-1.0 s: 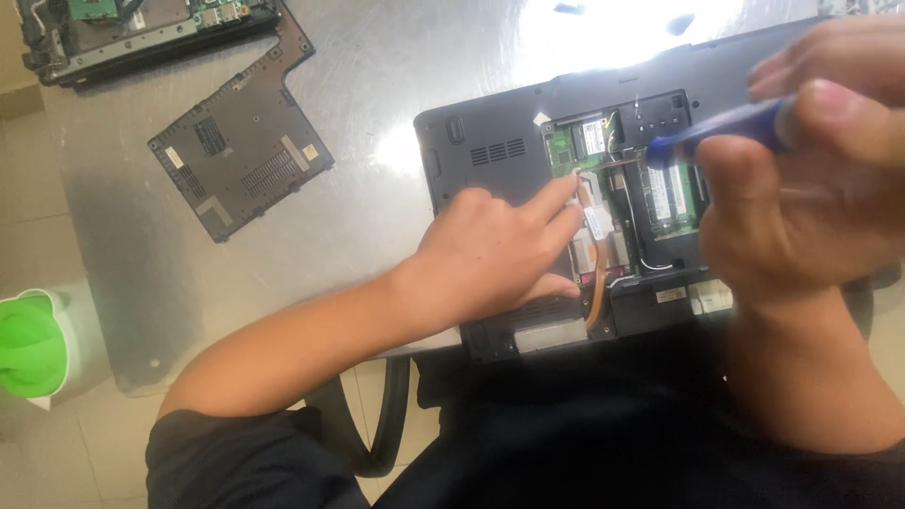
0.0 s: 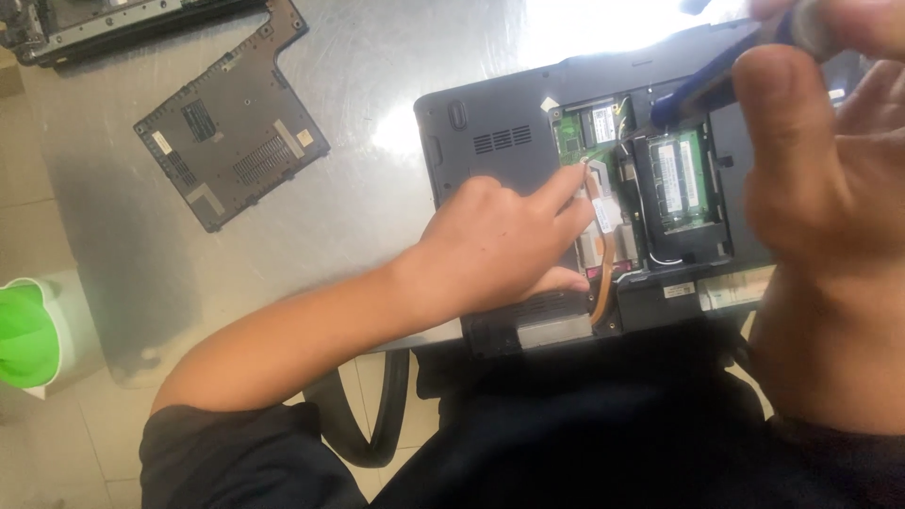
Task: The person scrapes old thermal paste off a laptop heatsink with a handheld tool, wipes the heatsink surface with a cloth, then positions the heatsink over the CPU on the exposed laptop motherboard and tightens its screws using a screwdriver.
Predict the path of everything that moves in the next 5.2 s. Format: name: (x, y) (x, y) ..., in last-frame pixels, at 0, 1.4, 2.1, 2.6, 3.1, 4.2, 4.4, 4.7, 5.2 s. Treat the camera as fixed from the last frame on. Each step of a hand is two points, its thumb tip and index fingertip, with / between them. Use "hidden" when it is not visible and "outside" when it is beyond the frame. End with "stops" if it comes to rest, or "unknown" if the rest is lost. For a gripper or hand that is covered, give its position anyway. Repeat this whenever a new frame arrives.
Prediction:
blue screwdriver with silver cap: (718, 79) hidden (727, 61) (683, 76) (706, 78) (712, 80) (726, 93) (744, 97) (779, 188)
left hand: (592, 298)/(552, 214) (592, 299)/(552, 211) (592, 295)/(559, 208) (590, 295)/(560, 204) (592, 295)/(558, 205) (594, 295)/(561, 205) (592, 294)/(562, 204) (602, 246)/(568, 201) (589, 231)/(571, 189)

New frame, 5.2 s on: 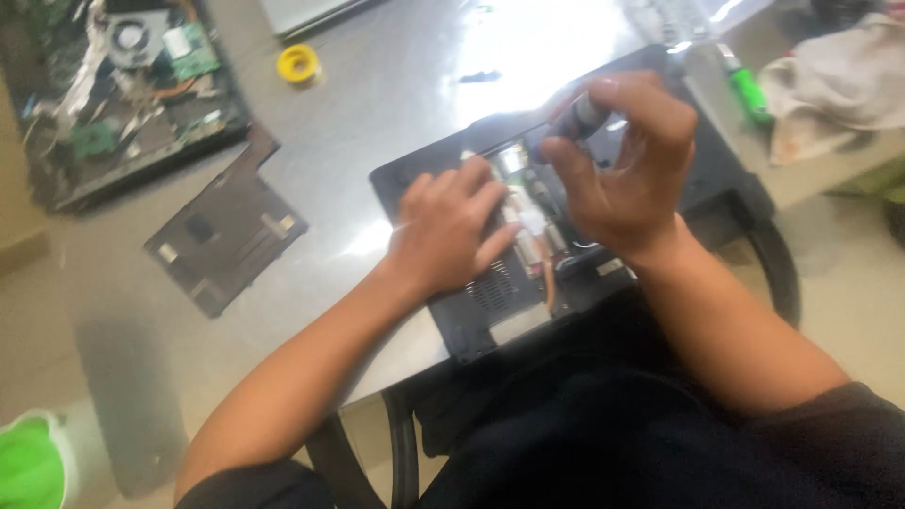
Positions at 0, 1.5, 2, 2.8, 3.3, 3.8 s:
left hand: (518, 224)/(496, 200) (511, 183)/(494, 137) unknown

